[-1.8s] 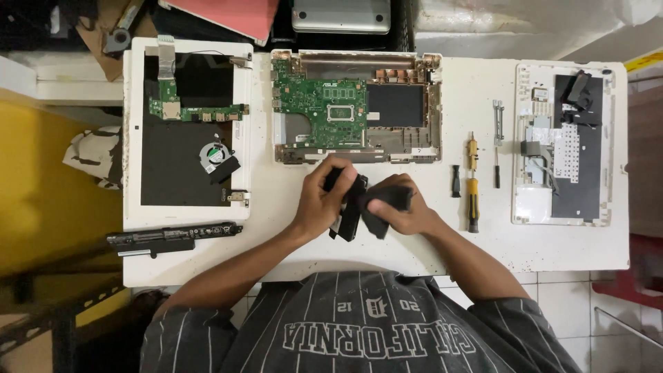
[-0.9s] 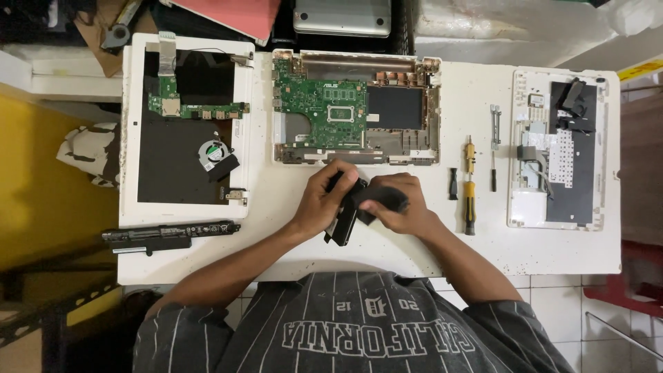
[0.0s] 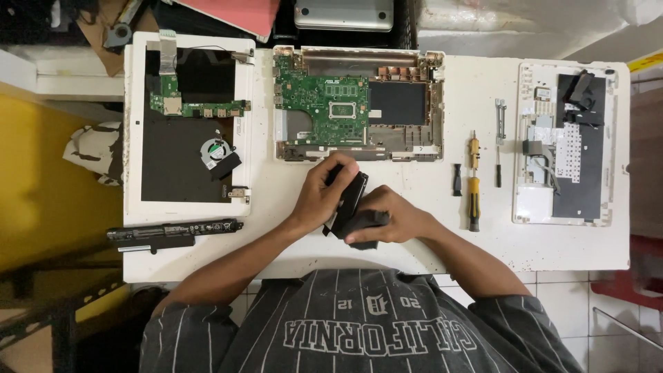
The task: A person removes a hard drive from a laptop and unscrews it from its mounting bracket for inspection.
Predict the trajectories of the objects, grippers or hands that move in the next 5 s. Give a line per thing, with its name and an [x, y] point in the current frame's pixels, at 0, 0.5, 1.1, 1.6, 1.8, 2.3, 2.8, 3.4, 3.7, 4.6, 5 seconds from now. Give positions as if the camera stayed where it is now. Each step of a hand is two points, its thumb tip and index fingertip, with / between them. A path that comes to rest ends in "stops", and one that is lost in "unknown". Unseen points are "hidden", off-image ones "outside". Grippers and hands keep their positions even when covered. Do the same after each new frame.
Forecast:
dark gray cloth: [364, 225] [371, 211] [372, 207] [384, 191] [368, 225] [370, 215] [379, 195] [382, 183] [376, 196] [379, 195] [384, 187]
left hand: [354, 165]/[359, 172] [355, 166]/[358, 173] [350, 162]/[354, 171] [355, 164]/[360, 175] [354, 165]/[358, 174] [353, 161]/[358, 172] [354, 163]/[356, 171] [351, 161]/[356, 172] [353, 160]/[355, 170] [349, 154]/[348, 164] [355, 169]/[345, 166]
right hand: [340, 244]/[363, 242] [345, 232]/[369, 233] [346, 217]/[367, 230] [360, 195]/[379, 214] [344, 242]/[371, 242] [344, 233]/[369, 236] [355, 199]/[372, 219] [362, 177]/[370, 206] [352, 197]/[368, 217] [360, 191]/[357, 186] [366, 184]/[367, 178]

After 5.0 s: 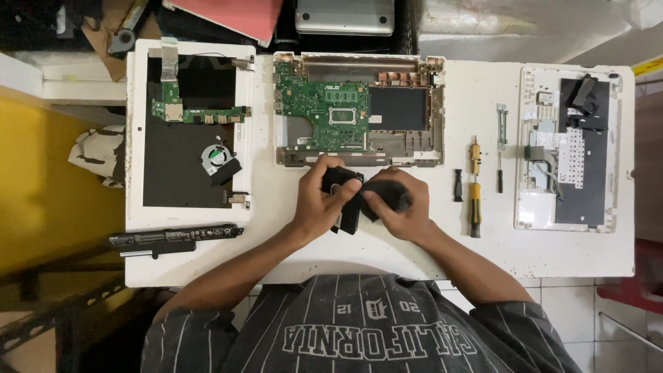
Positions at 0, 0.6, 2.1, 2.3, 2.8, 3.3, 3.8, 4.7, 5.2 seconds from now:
black laptop hard drive: [346, 201] [348, 206] [332, 190] [328, 186] [329, 187] [336, 191] [345, 200] [351, 205] [348, 205]
dark gray cloth: [383, 196] [389, 197] [371, 208] [370, 209] [368, 209] [373, 206] [382, 196] [378, 201] [377, 201]
left hand: [355, 178]/[345, 174] [362, 192]/[343, 185] [332, 166]/[323, 166] [324, 159]/[315, 160] [326, 161]/[315, 162] [337, 165]/[325, 166] [355, 178]/[341, 177] [359, 181]/[347, 181] [358, 179]/[349, 178]
right hand: [365, 193]/[366, 187] [372, 191]/[378, 191] [355, 205]/[359, 206] [354, 206]/[358, 206] [352, 207]/[356, 208] [356, 200]/[359, 206] [365, 186]/[370, 194] [368, 187]/[371, 204] [367, 189]/[368, 202]

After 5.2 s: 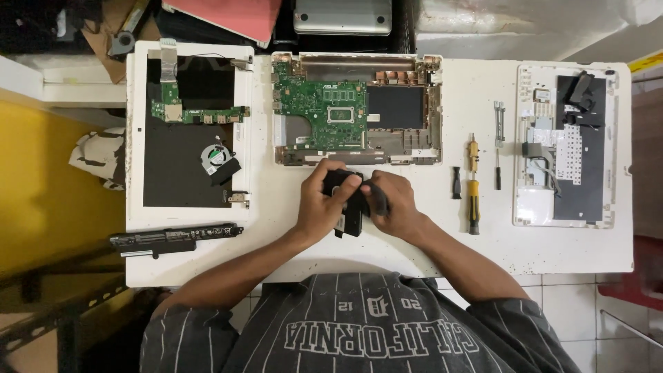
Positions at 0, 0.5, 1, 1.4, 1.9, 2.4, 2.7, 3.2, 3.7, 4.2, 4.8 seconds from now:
black laptop hard drive: [347, 202] [338, 192] [338, 190] [333, 183] [333, 185] [343, 198] [346, 192] [349, 170] [350, 173] [372, 175] [354, 178]
dark gray cloth: [376, 198] [363, 203] [364, 203] [361, 212] [363, 211] [375, 203] [379, 200] [381, 177] [378, 183] [402, 158] [383, 184]
left hand: [356, 177]/[348, 176] [347, 166]/[336, 164] [346, 159]/[336, 160] [339, 154]/[332, 157] [337, 155]/[331, 157] [350, 170]/[341, 169] [332, 160]/[334, 160] [336, 137]/[350, 135] [345, 139]/[359, 139] [369, 138]/[390, 134] [347, 138]/[359, 146]
right hand: [365, 186]/[366, 199] [354, 191]/[357, 202] [353, 190]/[357, 203] [347, 199]/[353, 212] [348, 198]/[356, 212] [363, 193]/[366, 204] [366, 189]/[367, 201] [375, 173]/[364, 184] [368, 176]/[363, 184] [389, 169]/[381, 180] [368, 180]/[370, 189]

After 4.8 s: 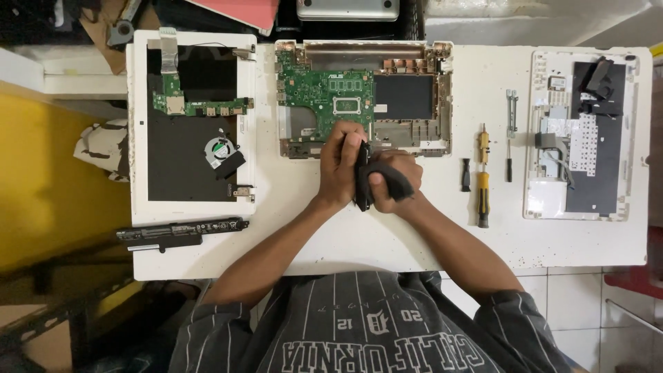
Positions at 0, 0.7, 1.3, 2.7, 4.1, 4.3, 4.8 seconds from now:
black laptop hard drive: [362, 174] [354, 163] [345, 193] stops
dark gray cloth: [392, 179] [388, 171] [360, 198] [361, 194] [372, 194] [360, 232] [356, 235]
left hand: [354, 133]/[366, 140] [346, 116]/[356, 131] [363, 144]/[374, 166] [359, 146]/[369, 164] [358, 146]/[362, 167] [356, 150]/[360, 171] [355, 147]/[356, 172]
right hand: [376, 176]/[377, 184] [380, 170]/[386, 160] [370, 216]/[343, 195] [357, 199]/[347, 201] [363, 185]/[360, 179] [345, 220]/[343, 222] [337, 221]/[337, 229]

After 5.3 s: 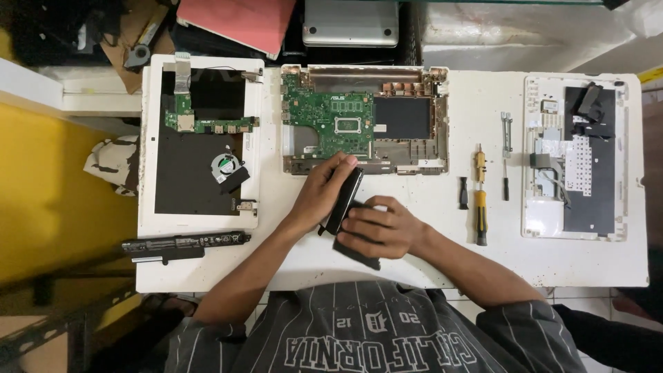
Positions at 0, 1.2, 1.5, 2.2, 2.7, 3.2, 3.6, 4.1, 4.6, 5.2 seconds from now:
black laptop hard drive: [342, 201] [343, 205] [346, 208] [345, 213] [349, 212] [347, 211] [347, 213] [346, 215] [349, 217] [343, 217]
dark gray cloth: [358, 242] [364, 228] [359, 238] [367, 217] [361, 242] [359, 233] [366, 231] [379, 208] [375, 218] [378, 208]
left hand: [357, 161]/[358, 183] [356, 163]/[363, 183] [361, 169]/[367, 182] [360, 170]/[368, 183] [364, 170]/[371, 186] [362, 170]/[371, 185] [363, 170]/[374, 186] [365, 169]/[377, 188] [369, 176]/[376, 195] [374, 205]/[374, 196]
right hand: [344, 235]/[341, 240] [354, 223]/[347, 225] [351, 235]/[343, 239] [360, 223]/[354, 216] [348, 242]/[347, 247] [357, 237]/[350, 236] [355, 231]/[353, 233] [371, 208]/[368, 205] [366, 227]/[363, 221] [370, 235]/[366, 206]

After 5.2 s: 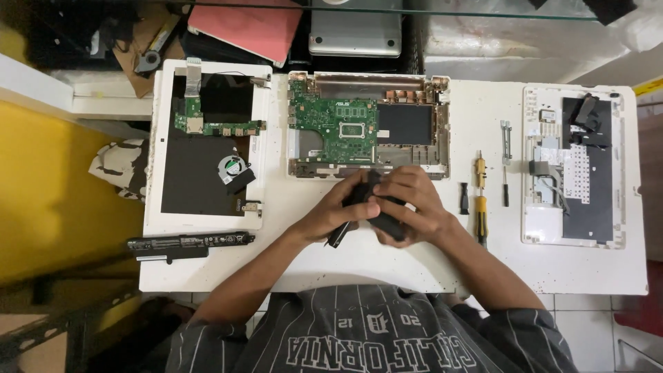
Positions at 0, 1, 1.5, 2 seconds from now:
dark gray cloth: [382, 207] [377, 190] stops
right hand: [374, 233]/[371, 205] [517, 316]/[509, 308] unknown

